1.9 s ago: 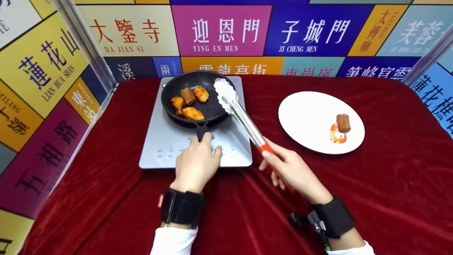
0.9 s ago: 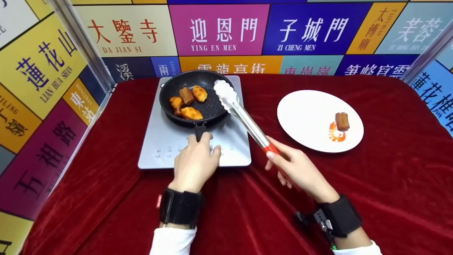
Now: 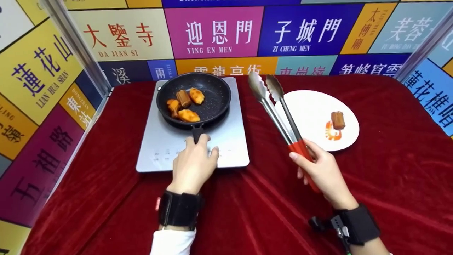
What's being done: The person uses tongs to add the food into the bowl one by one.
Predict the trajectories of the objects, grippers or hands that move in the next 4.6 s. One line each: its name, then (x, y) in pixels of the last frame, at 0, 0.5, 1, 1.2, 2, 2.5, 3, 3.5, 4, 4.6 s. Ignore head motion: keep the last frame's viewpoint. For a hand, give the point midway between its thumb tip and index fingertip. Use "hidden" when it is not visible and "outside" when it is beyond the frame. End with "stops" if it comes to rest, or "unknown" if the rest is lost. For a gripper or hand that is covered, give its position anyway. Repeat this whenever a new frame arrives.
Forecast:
metal tongs with red handles: (288, 128) (304, 135) (326, 141) (329, 144) (350, 153) (356, 159) (362, 161) (361, 155) (358, 154) (364, 152)
right hand: (297, 143) (317, 150) (335, 158) (338, 162) (364, 170) (374, 172) (379, 175) (380, 168) (376, 168) (381, 165)

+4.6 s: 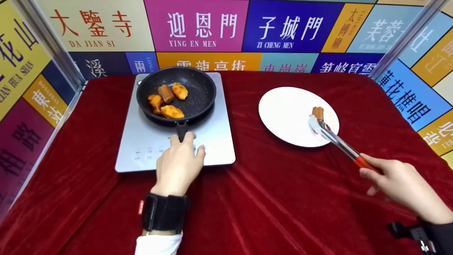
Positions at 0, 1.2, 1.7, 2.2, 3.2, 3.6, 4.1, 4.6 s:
metal tongs with red handles: (345, 147) (345, 152) (338, 148) (319, 139) (281, 123) (261, 120) (252, 120) (239, 125)
orange and white shrimp: hidden (311, 123) (305, 118) (288, 108) (247, 90) (228, 87) (217, 89) (203, 96)
right hand: (360, 159) (360, 162) (352, 158) (334, 150) (297, 133) (278, 130) (269, 130) (258, 134)

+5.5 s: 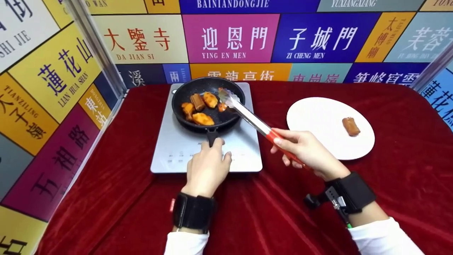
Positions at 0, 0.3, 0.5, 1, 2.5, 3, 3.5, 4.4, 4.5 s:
metal tongs with red handles: (258, 124) (256, 122) (253, 121) (248, 118) (245, 116) (249, 119) (253, 127) (261, 141) (262, 141)
orange and white shrimp: (223, 106) (219, 106) (216, 108) (213, 111) stops
right hand: (277, 132) (273, 130) (270, 128) (266, 123) (263, 121) (269, 124) (275, 134) (282, 153) (283, 153)

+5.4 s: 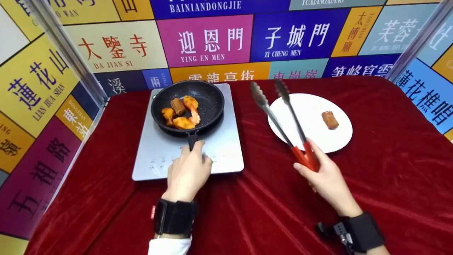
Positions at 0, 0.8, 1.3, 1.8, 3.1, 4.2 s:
metal tongs with red handles: (292, 133) (329, 136) (344, 142) (348, 146) (343, 142) (343, 141)
right hand: (305, 148) (341, 149) (357, 153) stops

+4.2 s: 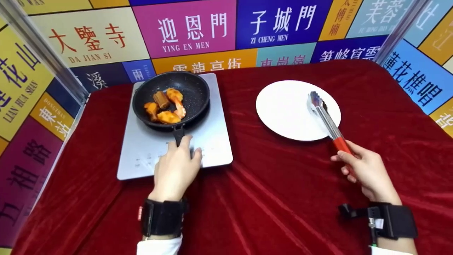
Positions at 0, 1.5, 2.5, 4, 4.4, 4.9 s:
metal tongs with red handles: (331, 127) (318, 129) (273, 131) (238, 126) (234, 118) (227, 115)
brown pork rib piece: hidden (286, 100) (232, 95) (196, 95) (194, 94) (189, 95)
right hand: (344, 142) (334, 143) (293, 147) (255, 139) (253, 131) (244, 123)

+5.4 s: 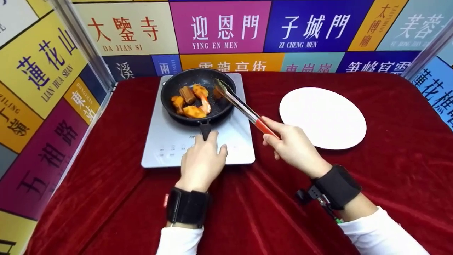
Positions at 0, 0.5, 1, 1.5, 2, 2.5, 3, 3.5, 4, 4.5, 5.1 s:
metal tongs with red handles: (250, 113) (242, 109) (238, 109) (239, 113) (240, 111) (238, 120) (242, 128) (249, 133) (256, 136) (276, 139) (283, 143)
right hand: (266, 123) (263, 116) (255, 112) (256, 117) (256, 119) (257, 124) (262, 136) (268, 142) (278, 149) (294, 154) (299, 159)

